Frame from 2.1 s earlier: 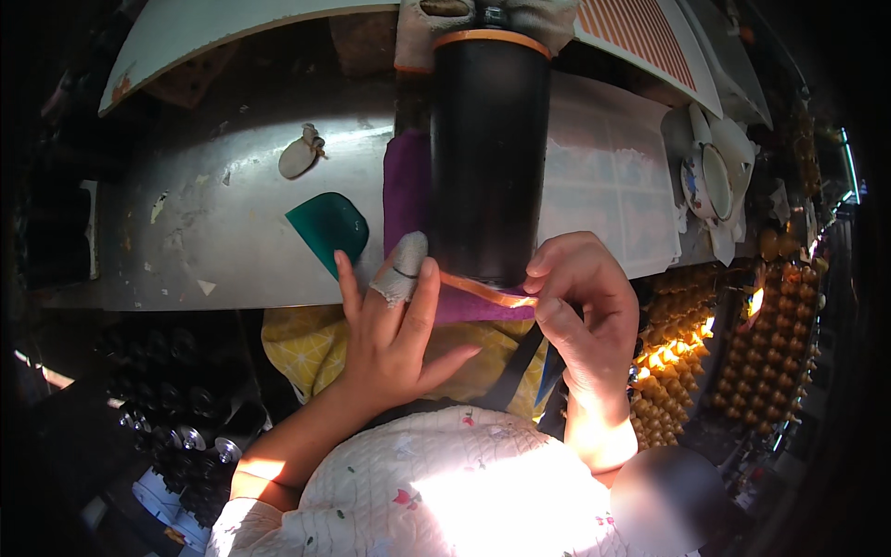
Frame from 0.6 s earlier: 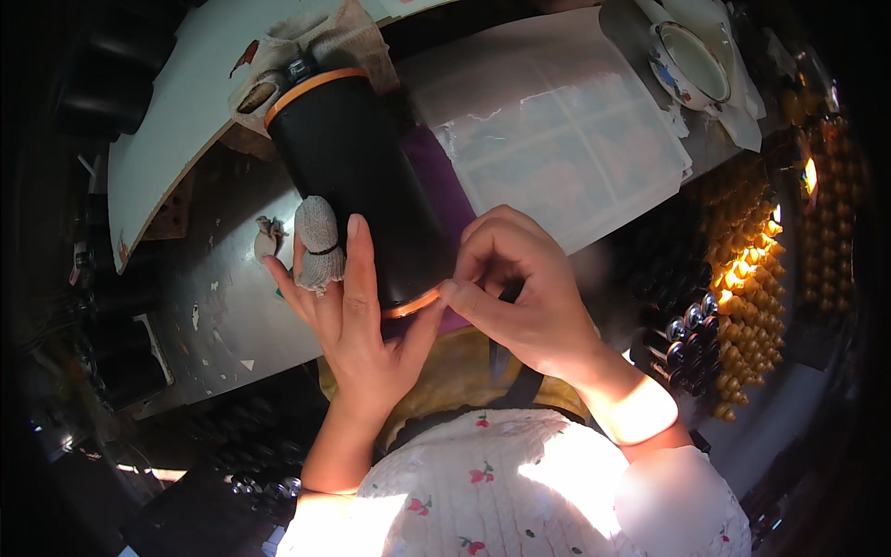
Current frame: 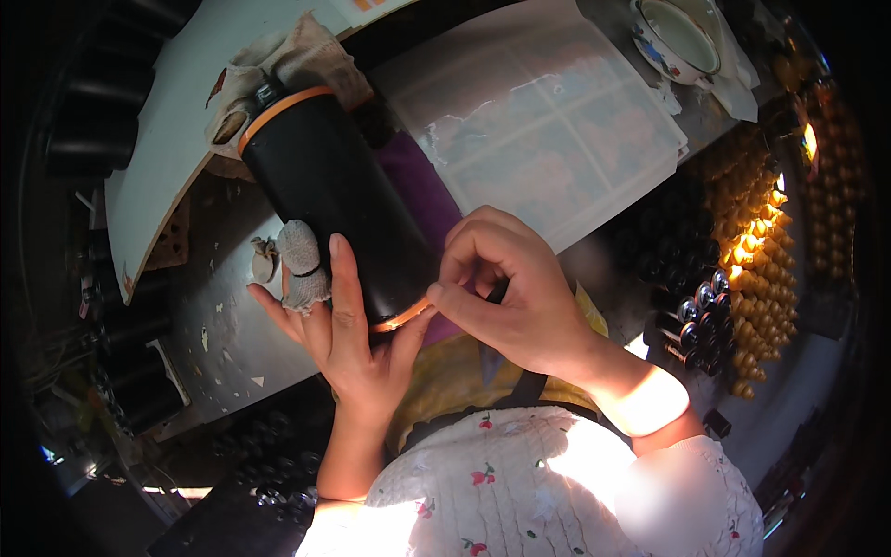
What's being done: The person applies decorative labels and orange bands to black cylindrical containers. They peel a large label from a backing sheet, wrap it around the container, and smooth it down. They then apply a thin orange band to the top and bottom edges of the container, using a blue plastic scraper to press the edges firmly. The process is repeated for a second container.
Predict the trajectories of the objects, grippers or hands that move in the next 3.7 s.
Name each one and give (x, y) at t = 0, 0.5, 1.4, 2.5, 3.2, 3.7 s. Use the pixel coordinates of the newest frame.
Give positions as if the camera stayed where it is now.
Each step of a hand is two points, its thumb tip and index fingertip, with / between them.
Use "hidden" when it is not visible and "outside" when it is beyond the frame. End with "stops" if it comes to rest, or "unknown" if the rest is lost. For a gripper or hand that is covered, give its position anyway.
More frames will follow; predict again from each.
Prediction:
blue plastic scraper: (494, 304) hidden hidden (569, 273) (475, 284) (466, 272)
left hand: (424, 299)/(336, 249) (418, 311)/(309, 259) (423, 315)/(294, 256) (412, 305)/(299, 250) (414, 298)/(288, 223) (453, 362)/(330, 311)
right hand: (440, 293)/(457, 286) (454, 319)/(446, 297) (438, 334)/(402, 300) (593, 202)/(571, 175) (473, 281)/(473, 231) (450, 310)/(439, 263)

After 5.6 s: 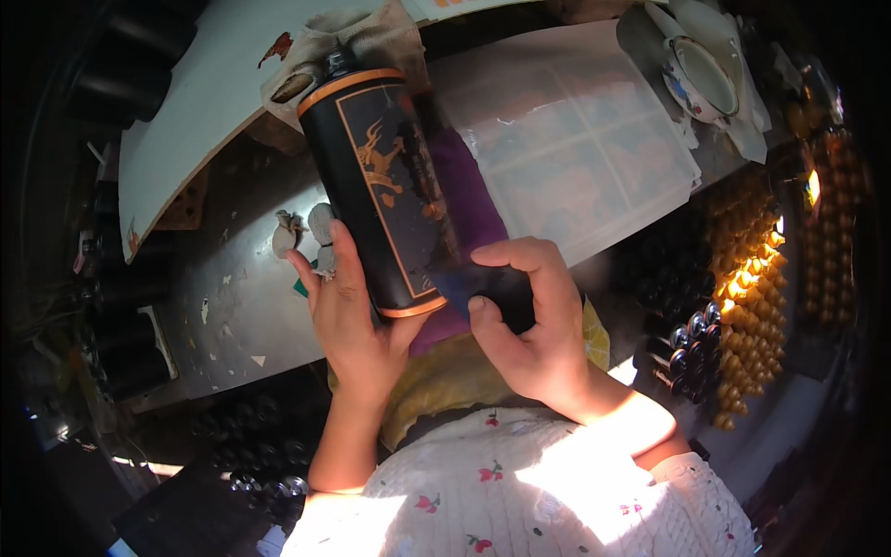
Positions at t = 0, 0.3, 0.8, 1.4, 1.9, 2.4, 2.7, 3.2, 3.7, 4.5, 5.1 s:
black bottle with gold label and orange bands: (379, 192) (378, 192) (366, 191) (373, 191) (374, 191) (380, 197) (487, 280) (732, 361) (637, 324) hidden hidden
thin orange band: (414, 309) (421, 307) (410, 310) (416, 309) (418, 306) (424, 305) (527, 340) hidden hidden hidden hidden
blue plastic scraper: (487, 292) (493, 286) (497, 283) (496, 285) (508, 275) (515, 203) (522, 246) (717, 405) (620, 332) hidden hidden
black cylindrical bottle: (123, 95) (123, 95) (123, 95) (123, 95) (123, 95) (123, 95) (123, 95) (123, 95) (123, 95) (123, 95) (140, 85)
left hand: (434, 293)/(338, 218) (444, 293)/(334, 216) (414, 297)/(330, 226) (421, 301)/(332, 233) (415, 301)/(319, 229) (395, 190)/(302, 141) (489, 331)/(343, 149) (342, 266)/(245, 134) (425, 246)/(233, 161) (283, 76)/(183, 22) (148, 63)/(101, 107)
right hand: (482, 306)/(481, 256) (491, 296)/(494, 248) (491, 294)/(497, 250) (493, 296)/(498, 253) (501, 285)/(508, 239) (520, 179)/(502, 165) (468, 186)/(464, 129) (727, 369)/(741, 372) (638, 319)/(646, 328) (639, 297)/(657, 289) (684, 268)/(695, 256)

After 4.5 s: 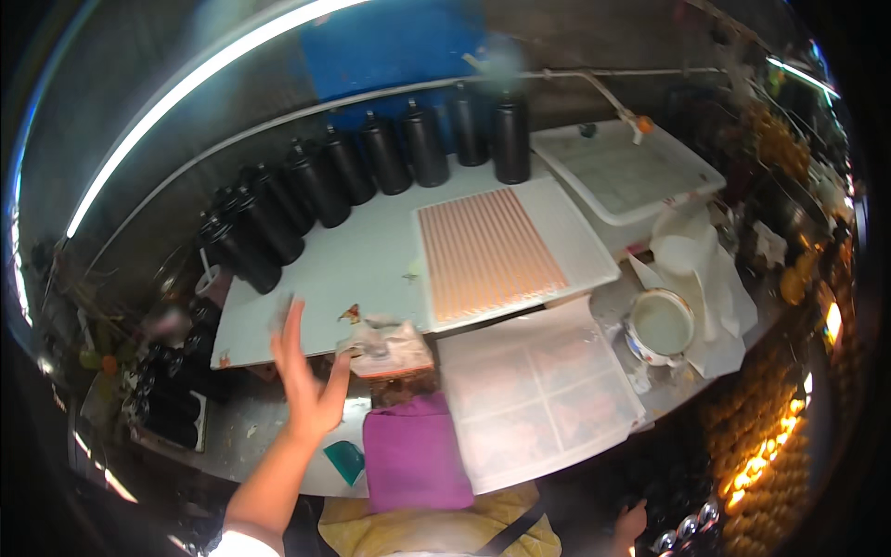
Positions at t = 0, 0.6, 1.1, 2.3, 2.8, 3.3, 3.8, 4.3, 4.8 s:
blue plastic scraper: hidden hidden hidden hidden hidden (638, 352) (598, 382) (629, 369) (659, 354)
black cylindrical bottle: (246, 258) (257, 273) (394, 430) stops
translucent white cover sheet: (537, 390) (537, 390) (529, 391) (553, 323) (694, 226) (659, 250) stops
left hand: (346, 346)/(299, 294) (267, 269)/(228, 266) (402, 447)/(348, 385) (407, 488)/(358, 422) (414, 484)/(373, 422) (406, 490)/(353, 423) stops
right hand: (628, 513)/(648, 503) (640, 486)/(654, 473) (487, 488)/(484, 463) (610, 338)/(612, 339) (754, 243)/(751, 231) (649, 353)/(653, 333) (585, 352)/(614, 344) (607, 335)/(609, 331) (594, 343)/(596, 336)

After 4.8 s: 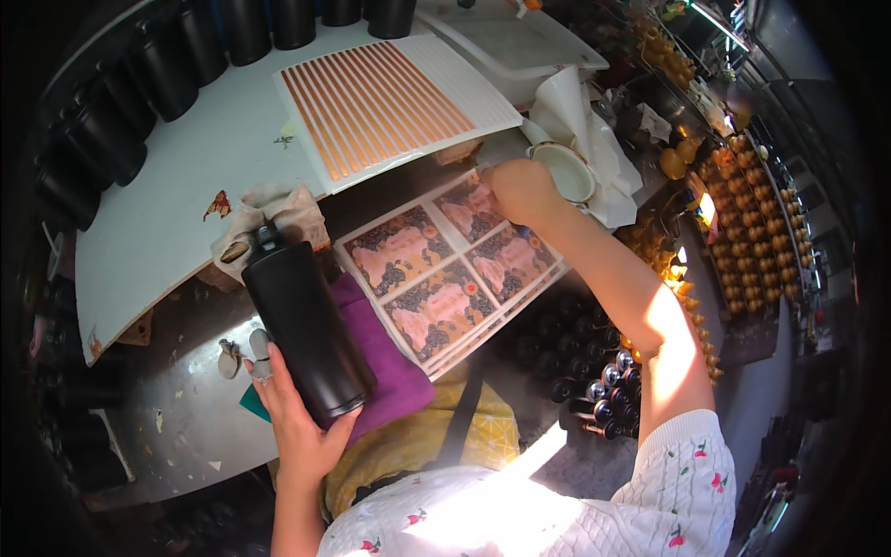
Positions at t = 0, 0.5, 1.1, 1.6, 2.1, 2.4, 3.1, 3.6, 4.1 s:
blue plastic scraper: (564, 206) (590, 193) (576, 196) (493, 296) (462, 329) (458, 348) (465, 384) (428, 399) hidden
black cylindrical bottle: (306, 329) (308, 329) (308, 326) (315, 323) (312, 324) (312, 325) (306, 333) (284, 335) (284, 335)
decorative label with gold characters: (471, 206) (543, 167) (540, 161) (426, 286) (384, 308) (370, 320) (357, 352) (336, 399) (312, 335)
left hand: (346, 407)/(270, 345) (342, 407)/(270, 344) (359, 393)/(273, 330) (367, 389)/(290, 330) (377, 388)/(268, 323) (374, 399)/(265, 315) (376, 411)/(274, 319) (310, 391)/(301, 389) (260, 293)/(265, 301)
right hand: (499, 194)/(501, 188) (569, 171)/(579, 168) (572, 154)/(574, 149) (478, 235)/(462, 229) (429, 280)/(406, 269) (421, 299)/(394, 291) (430, 342)/(385, 341) (373, 359)/(368, 342) (310, 255)/(320, 259)

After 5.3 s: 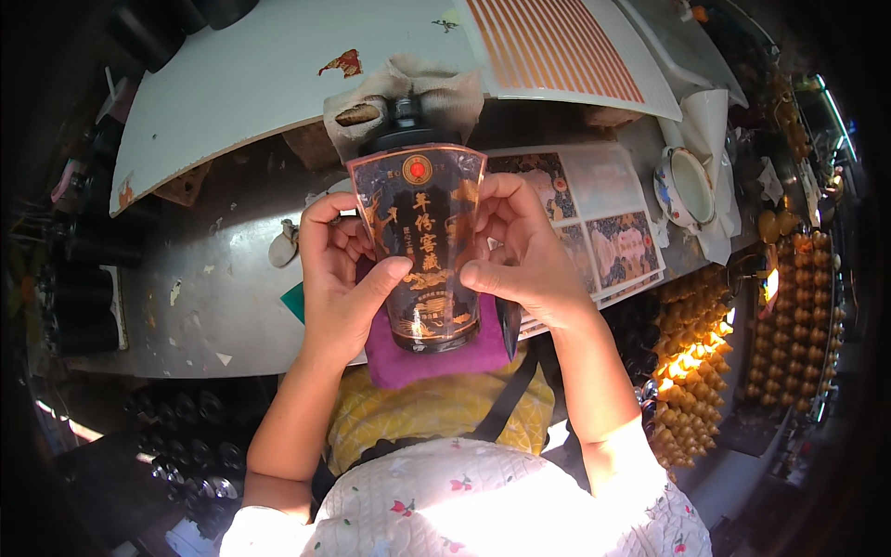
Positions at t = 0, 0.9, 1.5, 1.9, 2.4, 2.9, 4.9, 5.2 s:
blue plastic scraper: (508, 320) (517, 337) (504, 318) (501, 310) (516, 315) (523, 340) (513, 305) (520, 309)
left hand: (404, 253)/(356, 193) (406, 292)/(329, 179) (431, 317)/(368, 187) (434, 286)/(346, 164) (415, 328)/(350, 192) (401, 318)/(363, 225) (415, 299)/(348, 161) (395, 314)/(344, 170)
right hand: (455, 275)/(471, 187) (471, 322)/(470, 187) (452, 316)/(461, 169) (451, 293)/(477, 142) (503, 268)/(500, 154) (468, 305)/(482, 184) (466, 312)/(471, 143) (469, 296)/(484, 147)

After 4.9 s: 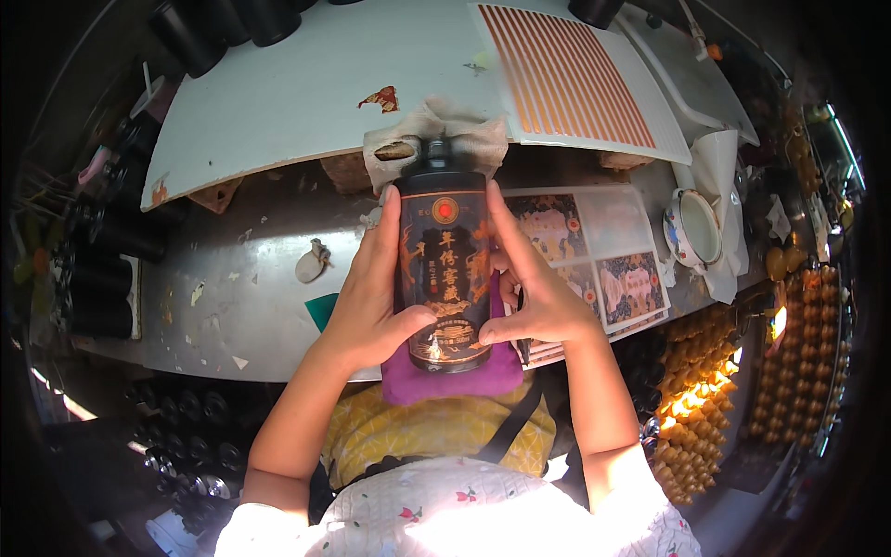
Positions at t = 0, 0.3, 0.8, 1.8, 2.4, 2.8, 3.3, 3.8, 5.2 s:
blue plastic scraper: (522, 334) (529, 338) (529, 369) (524, 384) (556, 275) (460, 197) (451, 333) (446, 292) (468, 250)
black cylindrical bottle: (444, 265) (444, 268) (448, 266) (438, 266) (441, 266) (444, 264) (430, 261) (418, 245) (428, 272)
decorative label with gold characters: (445, 273) (444, 274) (450, 271) (437, 272) (440, 273) (444, 270) (431, 268) (418, 250) (428, 278)
left hand: (435, 322)/(380, 190) (417, 334)/(376, 199) (437, 362)/(403, 271) (403, 334)/(391, 265) (431, 360)/(379, 258) (457, 370)/(371, 257) (452, 361)/(378, 255) (441, 358)/(383, 260) (428, 351)/(362, 257)
right hand: (478, 338)/(493, 183) (482, 323)/(505, 187) (497, 310)/(483, 257) (477, 339)/(483, 258) (562, 273)/(565, 237) (472, 209)/(463, 165) (450, 345)/(480, 330) (448, 289)/(479, 285) (485, 286)/(502, 274)

